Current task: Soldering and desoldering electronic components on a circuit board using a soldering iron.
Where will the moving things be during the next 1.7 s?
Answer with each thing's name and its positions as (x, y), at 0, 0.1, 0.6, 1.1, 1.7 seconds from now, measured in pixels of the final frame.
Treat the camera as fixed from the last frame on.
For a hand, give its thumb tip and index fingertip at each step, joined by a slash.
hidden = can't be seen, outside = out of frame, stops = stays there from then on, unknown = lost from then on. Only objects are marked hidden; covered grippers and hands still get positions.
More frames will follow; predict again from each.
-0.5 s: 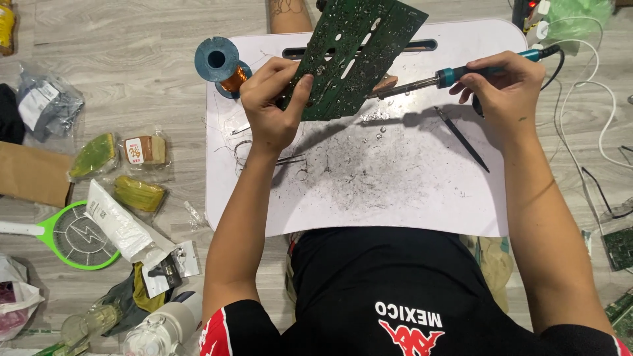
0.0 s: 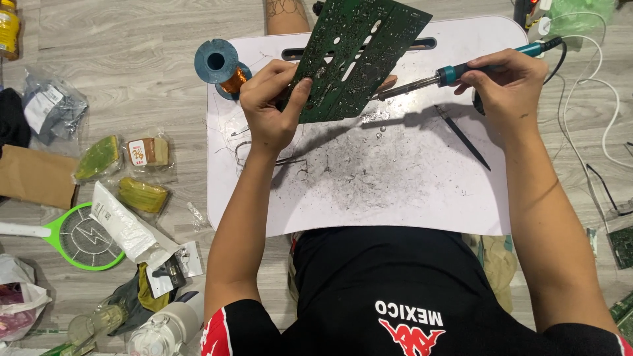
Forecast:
left hand: (310, 83)/(309, 66) (308, 84)/(310, 68) (314, 88)/(316, 76) (321, 91)/(322, 79) (322, 93)/(324, 82)

